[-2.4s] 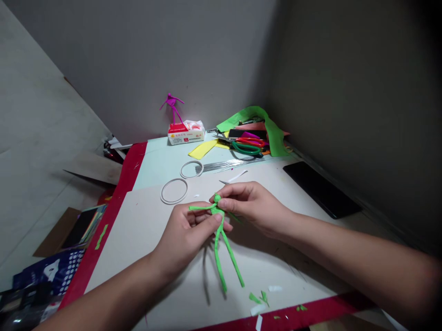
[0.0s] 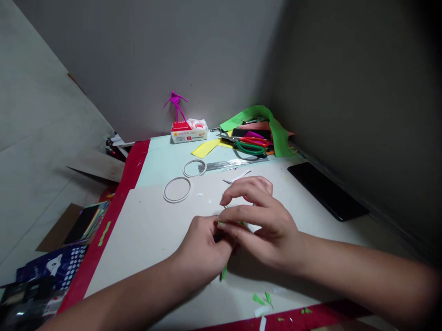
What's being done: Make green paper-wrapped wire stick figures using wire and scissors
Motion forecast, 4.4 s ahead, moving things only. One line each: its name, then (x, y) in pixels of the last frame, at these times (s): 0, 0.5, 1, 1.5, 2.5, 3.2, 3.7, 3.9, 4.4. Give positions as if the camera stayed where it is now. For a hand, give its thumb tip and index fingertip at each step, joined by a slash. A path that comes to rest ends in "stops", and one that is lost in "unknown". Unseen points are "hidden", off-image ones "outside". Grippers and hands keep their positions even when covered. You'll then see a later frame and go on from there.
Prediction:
green paper-wrapped wire stick figure: (223, 231) (225, 217) (220, 211) (198, 191) (213, 201) (200, 189) (217, 205) (223, 221) (220, 225)
left hand: (235, 235)/(236, 246) (239, 220)/(241, 222) (233, 212)/(235, 216) (207, 188)/(211, 186) (224, 203)/(228, 203) (211, 189)/(218, 190) (226, 209)/(230, 221) (227, 224)/(229, 233) (233, 221)/(232, 230)
right hand: (230, 218)/(219, 227) (234, 202)/(232, 163) (226, 192)/(225, 200) (213, 221)/(214, 228) (204, 253)/(214, 255) (207, 235)/(215, 236) (231, 206)/(222, 199) (226, 209)/(211, 205) (234, 208)/(227, 223)

